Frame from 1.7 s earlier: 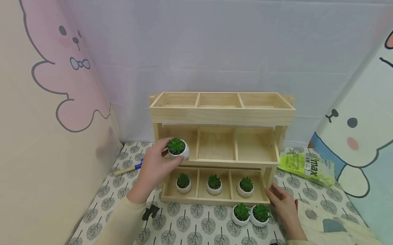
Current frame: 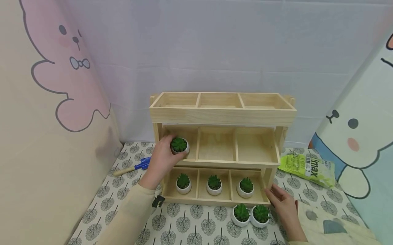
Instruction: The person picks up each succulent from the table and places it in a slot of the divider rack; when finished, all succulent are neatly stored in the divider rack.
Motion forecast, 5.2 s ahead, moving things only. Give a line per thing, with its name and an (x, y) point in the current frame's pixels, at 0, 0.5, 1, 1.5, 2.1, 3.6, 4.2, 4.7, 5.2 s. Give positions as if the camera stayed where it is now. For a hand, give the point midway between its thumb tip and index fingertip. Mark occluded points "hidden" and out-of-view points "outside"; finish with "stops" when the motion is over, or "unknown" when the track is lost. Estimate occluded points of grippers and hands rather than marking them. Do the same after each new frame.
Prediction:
left hand: (181, 145) (181, 146) (181, 147) (179, 152) (191, 176) (240, 215) (246, 219) (246, 219) (242, 219)

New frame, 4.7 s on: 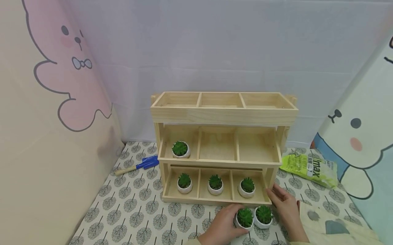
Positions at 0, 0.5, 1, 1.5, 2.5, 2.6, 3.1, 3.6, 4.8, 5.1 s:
green succulent in white pot: (244, 218) (239, 218) (232, 206) (225, 190) (216, 155) (216, 153) (218, 148) (219, 147) (220, 151) (221, 151)
left hand: (247, 219) (243, 219) (235, 207) (227, 190) (219, 156) (218, 154) (219, 148) stops

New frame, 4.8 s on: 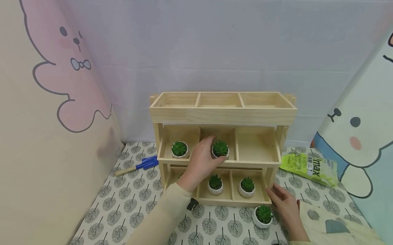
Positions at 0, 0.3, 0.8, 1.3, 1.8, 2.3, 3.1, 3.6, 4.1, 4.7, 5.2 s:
green succulent in white pot: (263, 216) (263, 216) (263, 216) (263, 216) (263, 216) (263, 216) (263, 216) (266, 218) (270, 220) (270, 223) (268, 223)
left hand: (220, 147) (219, 149) (218, 154) (217, 164) (222, 176) (234, 195) (257, 219) (264, 217) (272, 219) (272, 222) (271, 223)

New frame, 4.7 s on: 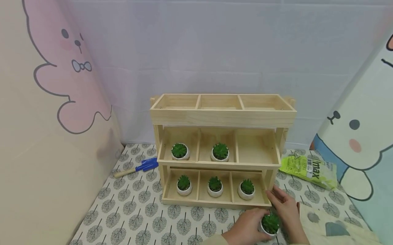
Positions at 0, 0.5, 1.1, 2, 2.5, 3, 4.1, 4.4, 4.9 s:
green succulent in white pot: (270, 225) (268, 225) (268, 215) (264, 186) (261, 165) (262, 151) stops
left hand: (272, 224) (271, 226) (270, 216) (266, 185) (263, 166) (263, 152) (261, 149) stops

